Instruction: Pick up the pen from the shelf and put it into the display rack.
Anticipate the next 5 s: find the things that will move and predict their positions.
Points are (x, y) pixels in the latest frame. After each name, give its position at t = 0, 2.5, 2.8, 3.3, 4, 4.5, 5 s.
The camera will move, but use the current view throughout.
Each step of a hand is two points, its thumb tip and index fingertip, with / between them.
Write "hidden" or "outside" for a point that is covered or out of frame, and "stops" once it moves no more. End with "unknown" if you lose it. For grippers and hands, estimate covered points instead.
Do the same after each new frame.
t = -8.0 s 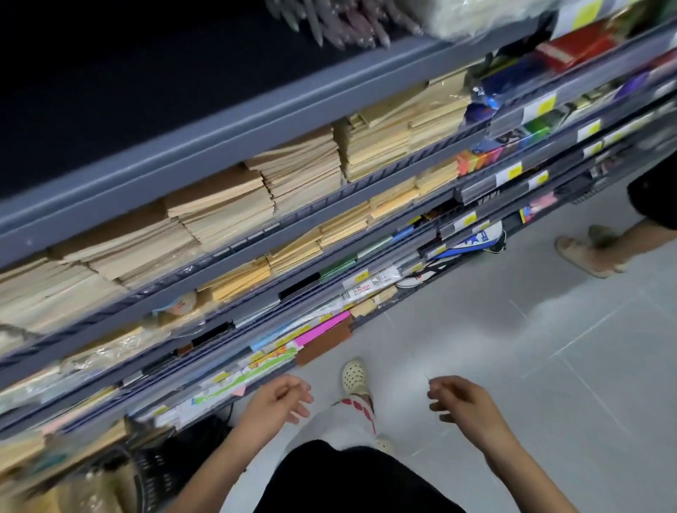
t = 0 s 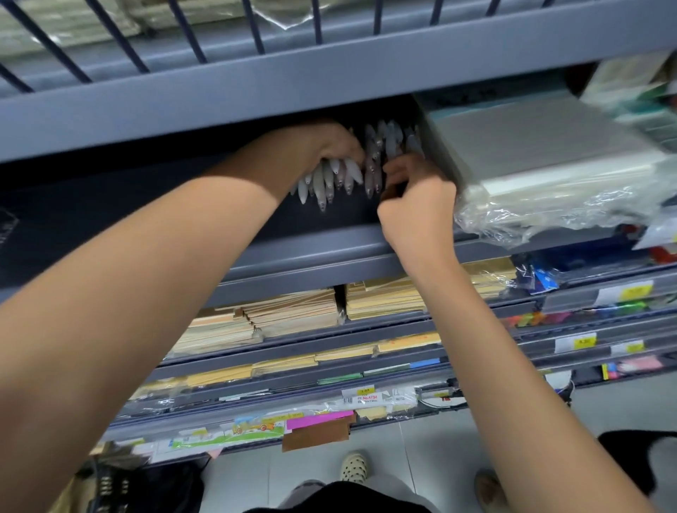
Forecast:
bunch of pink and grey pens: (330, 175) (226, 197) (182, 278) outside outside outside outside
grey pen: hidden (373, 163) (345, 234) (139, 368) outside outside outside
grey pen: hidden hidden (163, 275) outside outside outside outside
left hand: (359, 176)/(348, 196) (251, 167)/(246, 168) (212, 260)/(215, 252) outside/(20, 471) outside outside outside
right hand: (403, 201)/(385, 173) (391, 187)/(379, 205) (355, 285)/(346, 285) (148, 448)/(134, 407) outside outside outside

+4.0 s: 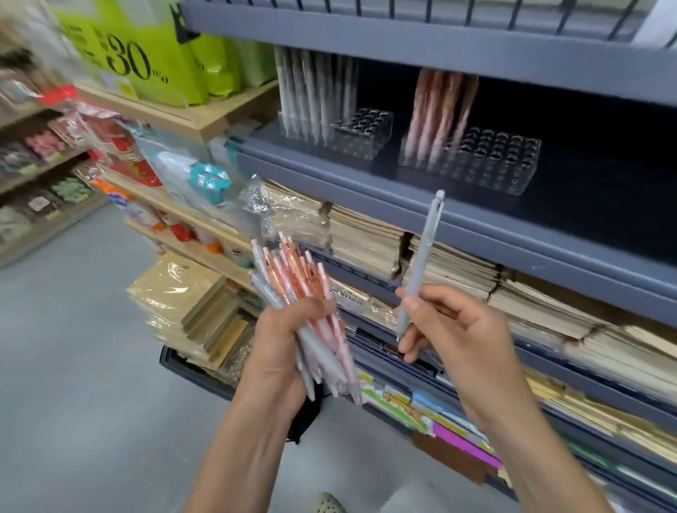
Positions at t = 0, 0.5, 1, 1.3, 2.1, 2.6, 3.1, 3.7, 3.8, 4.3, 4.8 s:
bunch of pink and grey pens: (305, 315) (270, 213) (243, 182) (240, 181) (237, 182) (244, 184) (278, 193) (324, 196) (325, 195) (327, 196) (318, 202)
grey pen: (420, 264) (383, 163) (372, 104) (355, 88) (347, 100) stops
pink pen: hidden hidden hidden hidden hidden (255, 196) (307, 199) (467, 131) (475, 124) (470, 111) (462, 124)
grey pen: (299, 330) (263, 222) (234, 190) (231, 187) (228, 188) (237, 190) (273, 202) (317, 207) (319, 206) (319, 205) (311, 212)
left hand: (338, 314)/(334, 306) (296, 210)/(293, 217) (265, 181)/(259, 176) (262, 179)/(255, 179) (257, 181)/(253, 183) (264, 185)/(266, 189) (305, 204)/(300, 203) (347, 203)/(353, 196) (349, 204)/(357, 196) (351, 207)/(357, 197) (339, 209)/(349, 199)
right hand: (412, 304)/(394, 297) (360, 192)/(356, 184) (357, 119)/(349, 114) (352, 98)/(339, 99) (340, 93)/(364, 96) (292, 122)/(300, 138) (327, 166)/(326, 169) (504, 109)/(501, 107) (510, 108)/(513, 105) (503, 98)/(492, 103) (479, 97)/(480, 106)

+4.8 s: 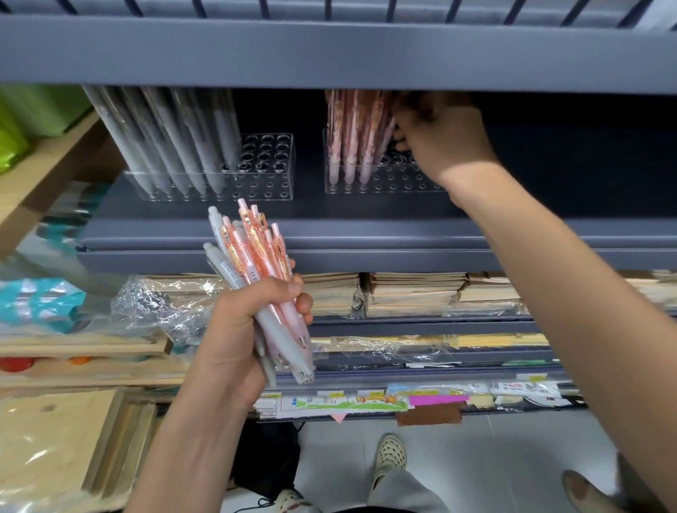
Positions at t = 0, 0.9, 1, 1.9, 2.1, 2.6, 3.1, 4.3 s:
bunch of pink and grey pens: (262, 292) (289, 309) (292, 312) (297, 299) (293, 298) (284, 295) (280, 302) (331, 295)
pink pen: hidden (301, 280) (309, 284) (346, 270) (378, 220) (416, 129) (384, 138) (391, 134)
pink pen: hidden hidden hidden hidden hidden hidden (314, 310) (373, 292)
grey pen: (259, 311) (283, 328) (286, 329) (294, 322) (288, 317) (278, 316) (274, 324) (327, 313)
left hand: (302, 294)/(298, 267) (328, 319)/(329, 296) (333, 324)/(337, 301) (333, 304)/(340, 290) (329, 299)/(335, 281) (319, 296)/(328, 282) (314, 304)/(318, 289) (370, 308)/(378, 298)
right hand: (398, 100)/(394, 107) (311, 232)/(311, 227) (299, 235)/(304, 231) (358, 213)/(347, 213) (404, 166)/(400, 161) (459, 107)/(457, 94) (388, 84)/(401, 84) (400, 227)/(397, 230)

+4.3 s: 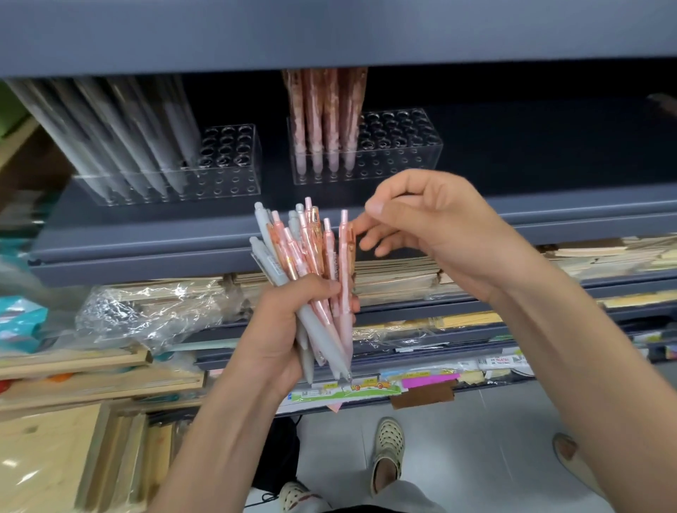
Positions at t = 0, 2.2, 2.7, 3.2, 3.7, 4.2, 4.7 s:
bunch of pink and grey pens: (305, 290) (311, 296) (330, 292) (328, 284) (340, 288) (323, 287) (310, 291)
pink pen: (345, 283) (361, 107) (377, 104) (377, 104) (377, 104) hidden hidden
pink pen: (331, 280) (339, 288) (361, 288) (416, 246) (421, 95) (393, 102) (365, 110)
grey pen: (301, 309) (307, 317) (327, 312) (330, 303) (339, 308) (322, 307) (307, 311)
left hand: (346, 300)/(353, 289) (347, 305)/(365, 282) (368, 304)/(377, 280) (367, 288)/(366, 259) (383, 300)/(376, 266) (363, 299)/(360, 264) (353, 308)/(355, 273)
right hand: (370, 214)/(368, 218) (375, 57)/(374, 66) (358, 245)/(363, 240) (429, 184)/(420, 183) (476, 77)/(476, 63) unknown

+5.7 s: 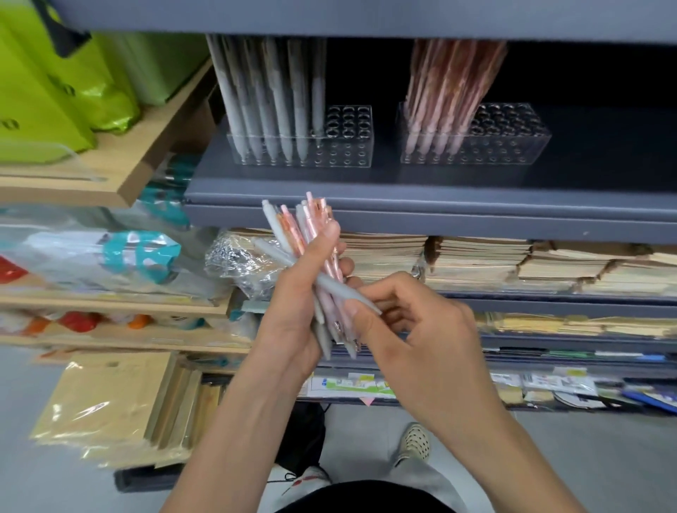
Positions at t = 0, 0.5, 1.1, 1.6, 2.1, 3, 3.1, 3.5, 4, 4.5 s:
bunch of pink and grey pens: (313, 275) (288, 283) (275, 276) (251, 272) (233, 277) (234, 282) (231, 282) (233, 278) (231, 281) (228, 282)
grey pen: (317, 276) (293, 260) (303, 222) (325, 192) (315, 175) (337, 84) (334, 85) (317, 93) (316, 94) (315, 98)
left hand: (349, 226)/(356, 248) (320, 248)/(334, 274) (313, 270)/(316, 265) (283, 266)/(291, 256) (260, 268)/(273, 251) (259, 271)/(269, 255) stops
right hand: (348, 304)/(349, 304) (338, 287)/(339, 297) (369, 254)/(348, 266) (341, 246)/(318, 241) (337, 230)/(324, 226) (331, 111)/(337, 111) (327, 113)/(331, 112) (322, 123)/(322, 123) (312, 95)/(323, 104) (312, 115)/(323, 122)

